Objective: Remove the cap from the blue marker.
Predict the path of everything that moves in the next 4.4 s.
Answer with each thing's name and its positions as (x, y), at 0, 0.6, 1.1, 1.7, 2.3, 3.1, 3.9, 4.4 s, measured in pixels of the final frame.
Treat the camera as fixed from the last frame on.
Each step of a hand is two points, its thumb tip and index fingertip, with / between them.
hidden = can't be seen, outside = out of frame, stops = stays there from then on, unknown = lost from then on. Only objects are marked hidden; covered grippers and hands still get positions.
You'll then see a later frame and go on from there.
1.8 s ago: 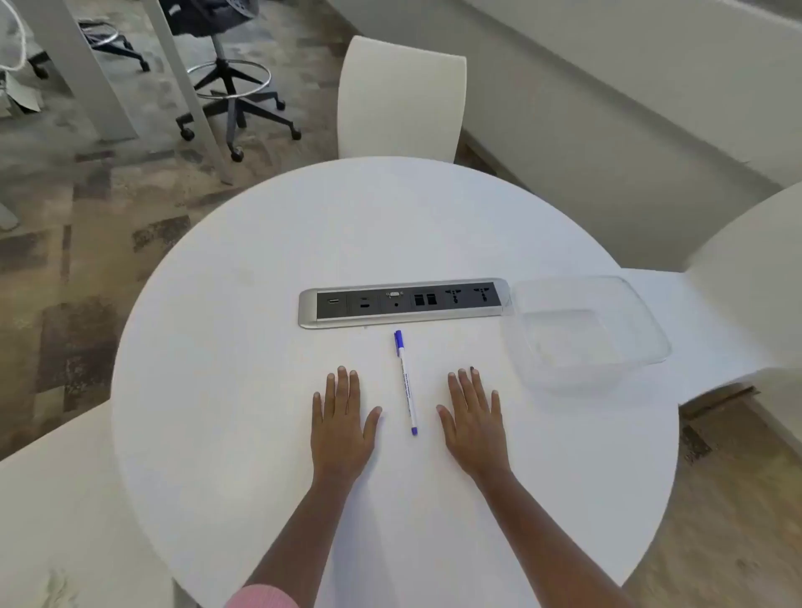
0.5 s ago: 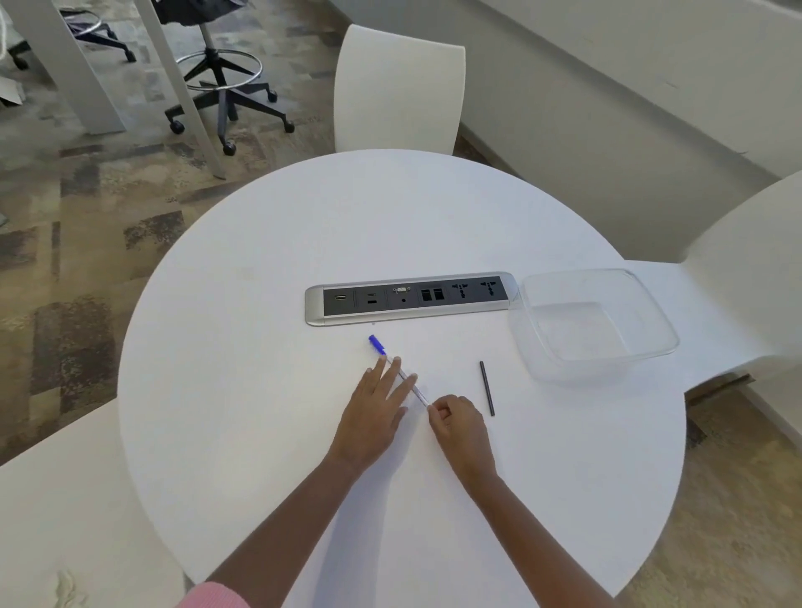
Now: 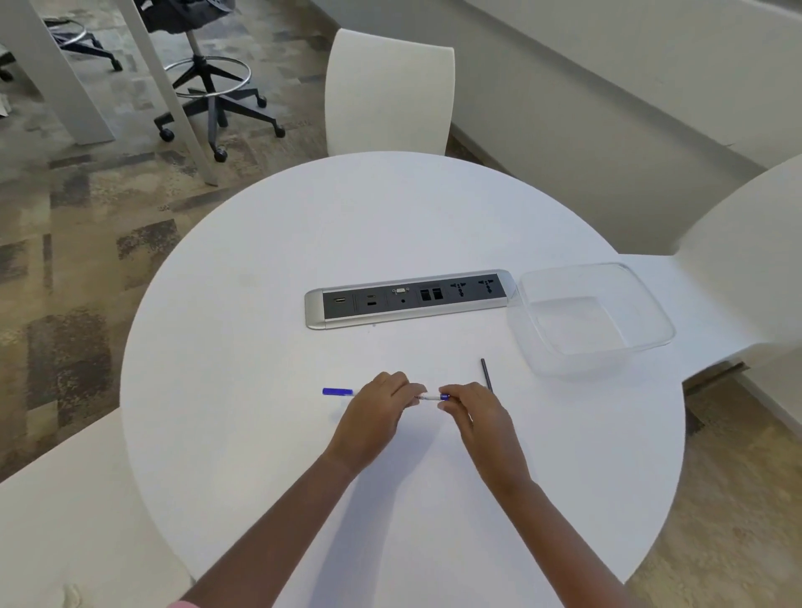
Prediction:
white marker with blue tip: (385, 395) (400, 391) (414, 389) (413, 398) (420, 388) (426, 388) stops
small blue end cap: (445, 397) hidden hidden (477, 401) hidden hidden hidden (490, 400)
left hand: (409, 410)/(420, 399) (420, 408)/(433, 408) (430, 404)/(445, 403) (439, 410)/(448, 407) (435, 404)/(453, 403) (444, 401)/(459, 402) (449, 399)/(460, 402) (445, 400)/(457, 396)
right hand: (445, 401)/(441, 394) (465, 406)/(464, 417) (478, 400)/(476, 422) (486, 406)/(488, 407) (486, 405)/(496, 428) (490, 404)/(501, 432) (499, 407)/(496, 422) (491, 411)/(493, 407)

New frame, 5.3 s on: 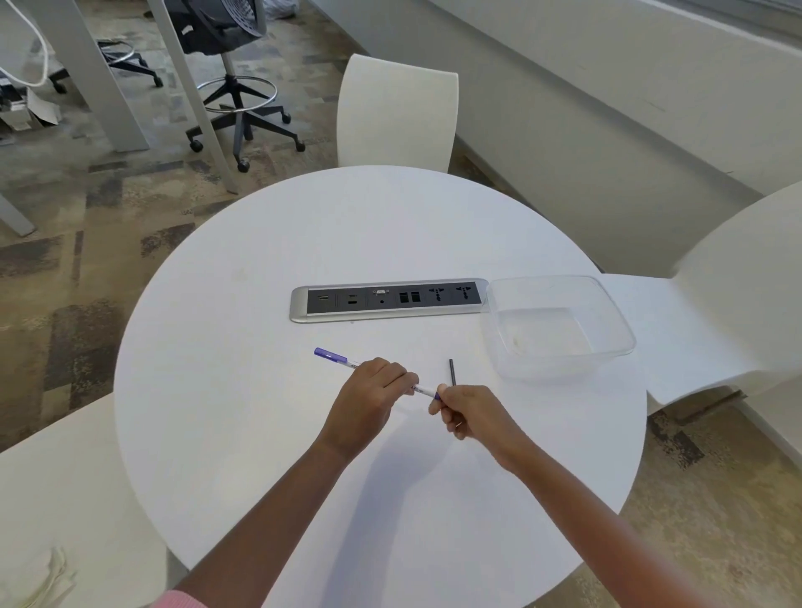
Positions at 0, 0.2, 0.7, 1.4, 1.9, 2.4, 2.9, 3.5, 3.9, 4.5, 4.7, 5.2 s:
right hand: (435, 388)/(433, 414) (433, 401)/(438, 398) (433, 394)/(447, 422) (433, 408)/(440, 411) (438, 387)/(434, 424) (434, 394)/(437, 400) (429, 395)/(430, 412) (432, 395)/(429, 418) (423, 395)/(424, 401) (435, 388)/(425, 407) (433, 389)/(427, 411) (429, 390)/(433, 397)

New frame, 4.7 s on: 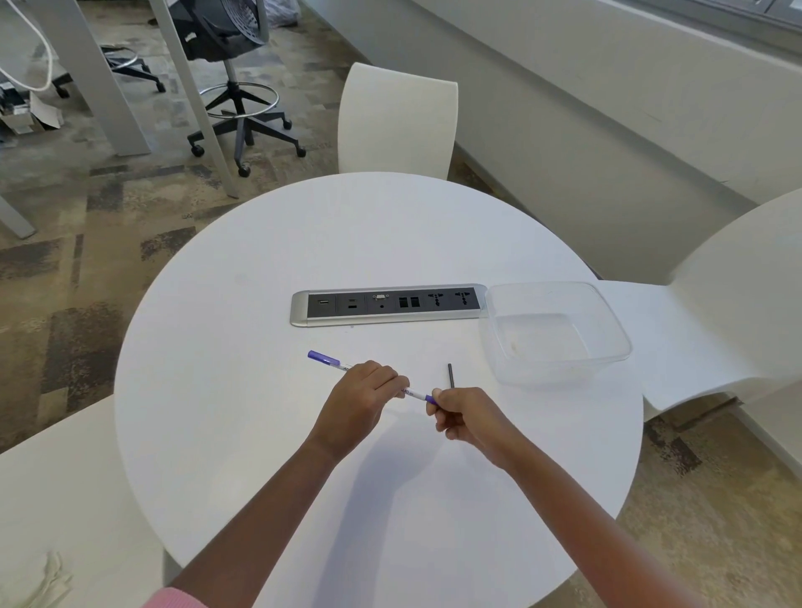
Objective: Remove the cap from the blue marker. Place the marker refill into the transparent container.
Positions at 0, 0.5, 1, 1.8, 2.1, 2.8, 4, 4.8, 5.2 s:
white marker with blue tip: (368, 376) (369, 377) (367, 378) (363, 378) (361, 380) (357, 383) (418, 399) (409, 375) (419, 372)
small blue end cap: (431, 400) (430, 399) (429, 399) (433, 401) (434, 402) (470, 398) (485, 408) stops
left hand: (388, 394)/(397, 391) (389, 394)/(400, 390) (387, 395)/(398, 391) (384, 396)/(395, 392) (384, 397)/(392, 393) (381, 397)/(389, 398) (404, 437)/(425, 418) (360, 396)/(342, 402) (357, 414)/(343, 396)
right hand: (433, 393)/(426, 415) (429, 394)/(432, 402) (427, 397)/(431, 407) (436, 385)/(434, 428) (426, 403)/(428, 402) (483, 398)/(477, 408) (421, 380)/(409, 396) (409, 379)/(409, 383) (414, 379)/(413, 381)

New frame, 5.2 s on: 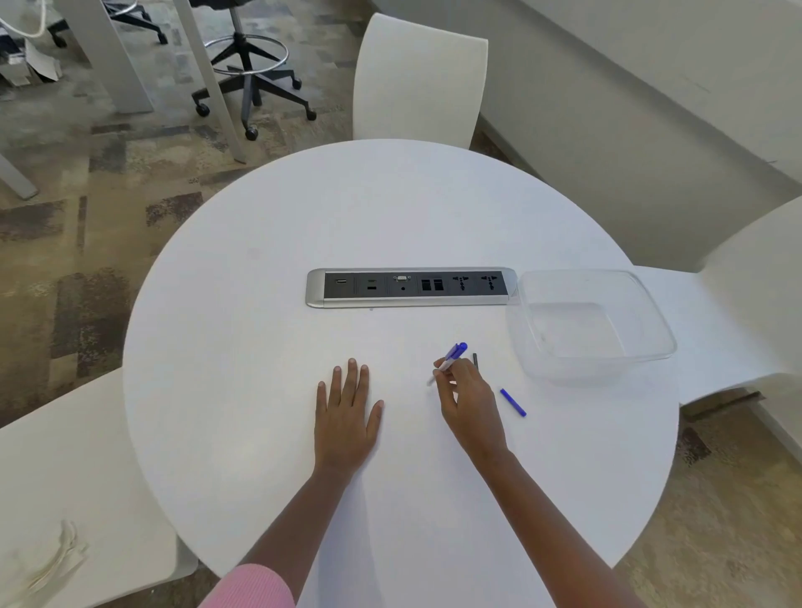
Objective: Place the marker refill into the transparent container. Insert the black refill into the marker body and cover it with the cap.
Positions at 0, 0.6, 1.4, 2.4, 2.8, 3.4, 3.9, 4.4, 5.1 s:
white marker with blue tip: (446, 364) (452, 363) (445, 368) (407, 361) (402, 385) stops
dark blue marker refill: hidden hidden hidden hidden hidden (430, 391) (540, 302) (561, 336) (567, 338)
left hand: (377, 404)/(362, 383) (376, 404)/(362, 381) (376, 404)/(361, 380) (374, 404)/(360, 382) (374, 404)/(361, 378) (378, 398)/(365, 369) (387, 382)/(371, 365) (388, 382)/(371, 365) (386, 382)/(381, 383)
right hand: (441, 371)/(439, 373) (444, 373)/(439, 371) (441, 377)/(439, 374) (409, 379)/(412, 370) (403, 394)/(408, 390) (445, 395)/(440, 393) (553, 308)/(550, 304) (575, 330)/(565, 332) (538, 331)/(527, 329)

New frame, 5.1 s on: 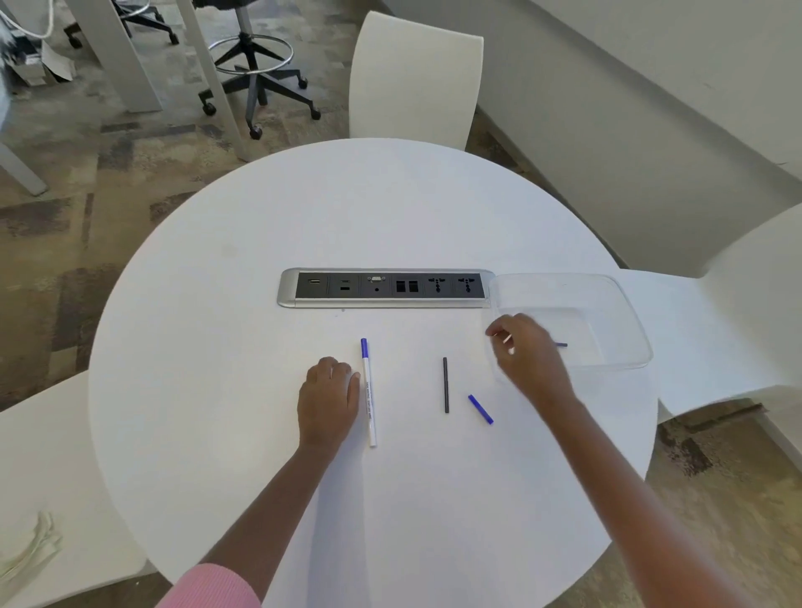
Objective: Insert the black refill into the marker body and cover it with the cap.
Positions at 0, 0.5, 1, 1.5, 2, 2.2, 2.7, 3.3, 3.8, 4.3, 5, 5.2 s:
white marker with blue tip: (368, 392) (369, 390) (354, 372) (334, 351) (344, 352) stops
small blue end cap: (480, 409) (480, 409) (480, 409) (480, 409) hidden hidden hidden hidden (480, 409) (437, 357) (424, 350) (427, 353)
black refill: (446, 385) (446, 385) (446, 385) (448, 378) (427, 319) (424, 319) (420, 322) hidden hidden hidden hidden hidden
left hand: (350, 384)/(345, 385) (373, 387)/(356, 399) (357, 372)/(356, 391) (342, 346)/(346, 354) (356, 344)/(359, 351) (361, 344)/(366, 351) stops
right hand: (503, 336)/(492, 334) (415, 408)/(404, 406) (437, 392)/(431, 379) (459, 393)/(453, 366) (417, 322)/(414, 313) (416, 319)/(410, 315) (409, 323)/(404, 320) (421, 346)/(418, 330) (484, 414)/(487, 409) (448, 366)/(441, 362) (437, 353)/(429, 347) (439, 353)/(430, 346)

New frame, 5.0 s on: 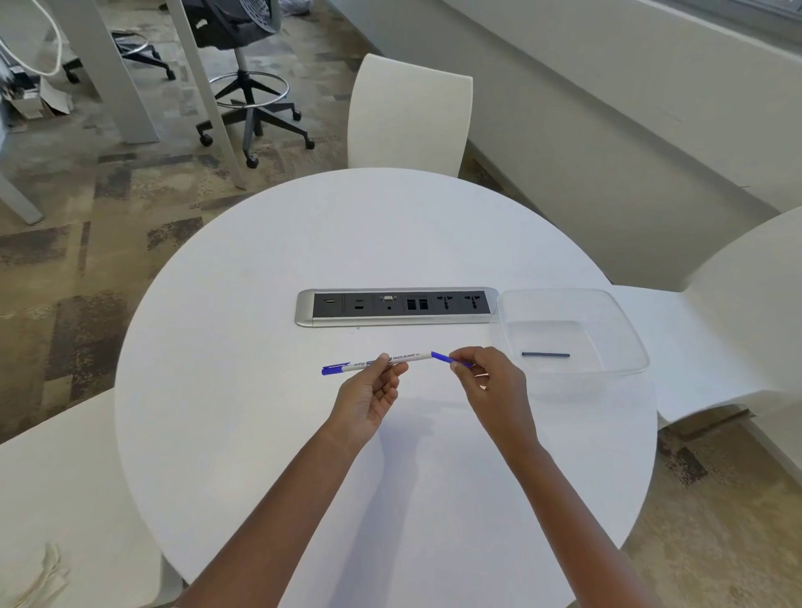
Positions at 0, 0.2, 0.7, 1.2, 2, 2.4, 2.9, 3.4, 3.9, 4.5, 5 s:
small blue end cap: (447, 360) (450, 362) (449, 365) (449, 366) (447, 367) (448, 370) (445, 374) stops
right hand: (459, 363)/(451, 357) (461, 363)/(452, 356) (457, 364)/(451, 358) (452, 365)/(452, 359) (453, 365)/(449, 367) (457, 369)/(448, 380) (452, 372)/(449, 379) (449, 374)/(442, 379) (449, 366)/(445, 395) (449, 375)/(451, 398) (449, 374)/(441, 381)

